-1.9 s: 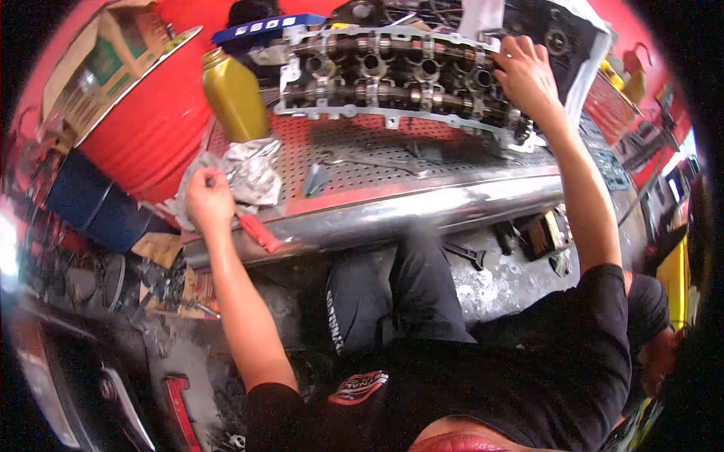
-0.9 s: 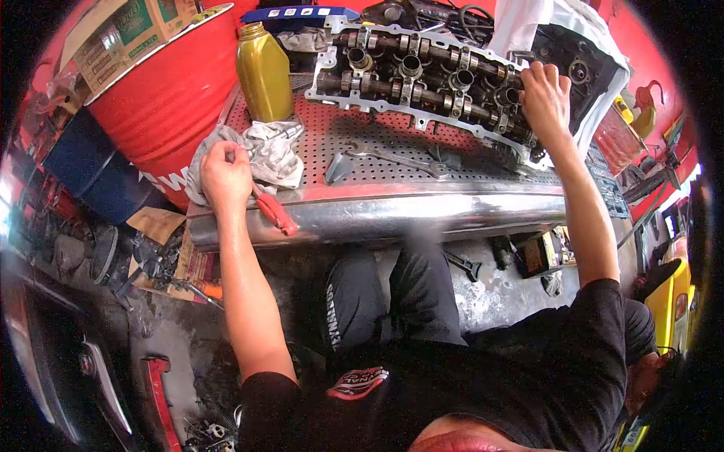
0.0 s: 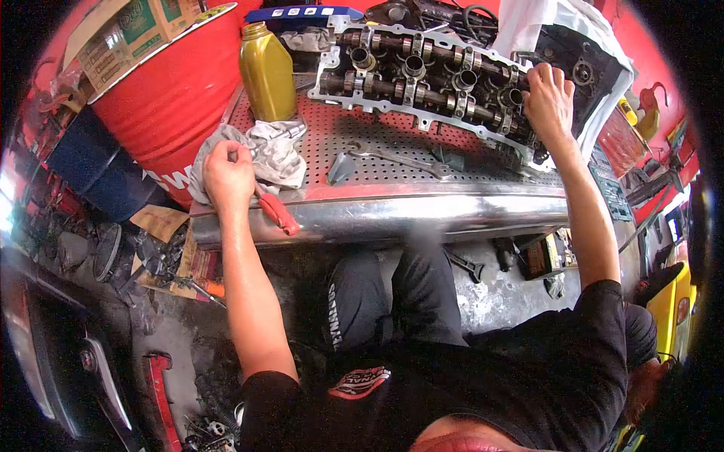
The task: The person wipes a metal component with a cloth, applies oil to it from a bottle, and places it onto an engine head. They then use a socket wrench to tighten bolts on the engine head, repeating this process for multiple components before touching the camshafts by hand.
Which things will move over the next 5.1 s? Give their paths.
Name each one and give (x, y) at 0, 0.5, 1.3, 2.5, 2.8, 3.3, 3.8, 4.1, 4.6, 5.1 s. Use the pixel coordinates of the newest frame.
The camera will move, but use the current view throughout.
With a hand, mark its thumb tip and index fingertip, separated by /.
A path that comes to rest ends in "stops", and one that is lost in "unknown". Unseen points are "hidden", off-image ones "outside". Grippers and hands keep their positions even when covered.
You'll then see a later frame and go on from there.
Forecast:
right hand: (532, 94)/(533, 76) (528, 96)/(537, 79) (554, 103)/(558, 112) (548, 108)/(555, 123) (554, 81)/(557, 88) (558, 100)/(563, 112) (566, 80)/(569, 97) (555, 112)/(557, 118) (555, 99)/(554, 76) (560, 86)/(557, 74)

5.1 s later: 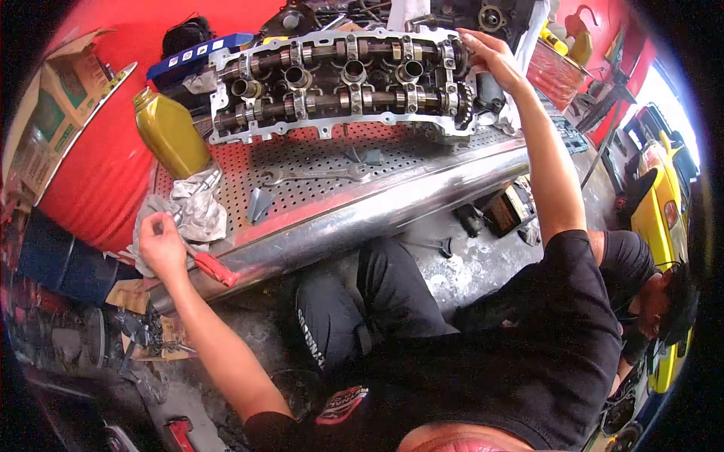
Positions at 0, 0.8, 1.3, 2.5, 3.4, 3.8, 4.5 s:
right hand: (463, 40)/(460, 28) (461, 33)/(457, 35) (460, 31)/(455, 29) (460, 52)/(456, 31) (462, 40)/(458, 34) (461, 53)/(453, 34) (459, 61)/(470, 68)

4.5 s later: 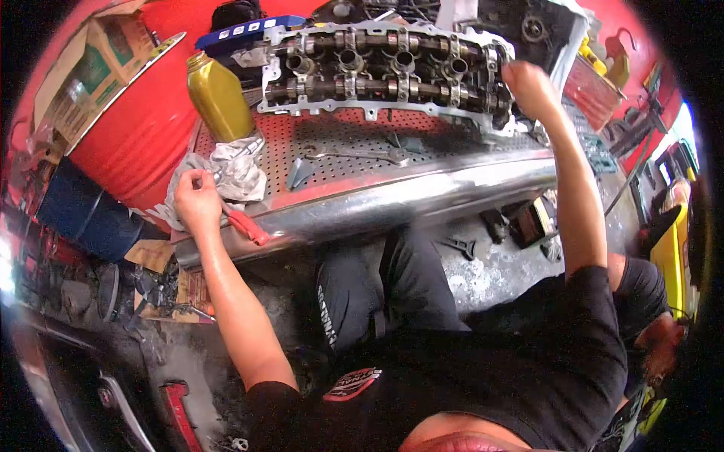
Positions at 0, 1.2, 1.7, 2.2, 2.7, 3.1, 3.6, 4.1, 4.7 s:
steel camshaft with sprocket: (390, 41) (387, 36) (386, 38) (384, 39) (385, 40) (389, 40) (382, 42) (400, 45) (410, 39)
left hand: (205, 172)/(199, 174) (205, 173)/(200, 175) (204, 173)/(201, 176) (205, 173)/(201, 176) (204, 173)/(200, 176) (206, 173)/(201, 175) (203, 174)/(194, 172) (203, 163)/(191, 165) (516, 37)/(500, 45)
right hand: (501, 65)/(512, 73) (499, 36)/(506, 41) (499, 45)/(506, 51) (501, 48)/(511, 53) (500, 48)/(509, 50) (497, 37)/(507, 44) (498, 38)/(509, 43) (504, 51)/(509, 66) (567, 133)/(561, 135)

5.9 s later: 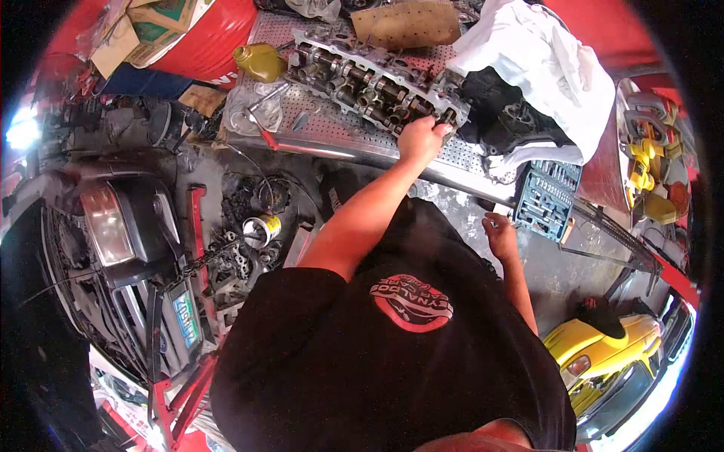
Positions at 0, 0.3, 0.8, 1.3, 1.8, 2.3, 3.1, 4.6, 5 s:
steel camshaft with sprocket: (382, 81) (382, 81) (382, 81) (382, 81) (384, 85) (369, 71) (367, 75) stops
left hand: (449, 129)/(430, 135) (440, 126)/(424, 134) (427, 145)/(411, 146) (443, 134)/(432, 136) (445, 145)/(475, 118) (454, 141)/(477, 107) (451, 133)/(468, 99) (451, 135)/(459, 109) (451, 131)/(456, 108)
right hand: (485, 222)/(488, 217) (480, 237)/(482, 235) (480, 219)/(481, 218) (467, 221)/(470, 219) (465, 258)/(462, 258) (349, 283)/(349, 284) (357, 285)/(357, 285) (342, 295)/(342, 295) (344, 293)/(345, 293)

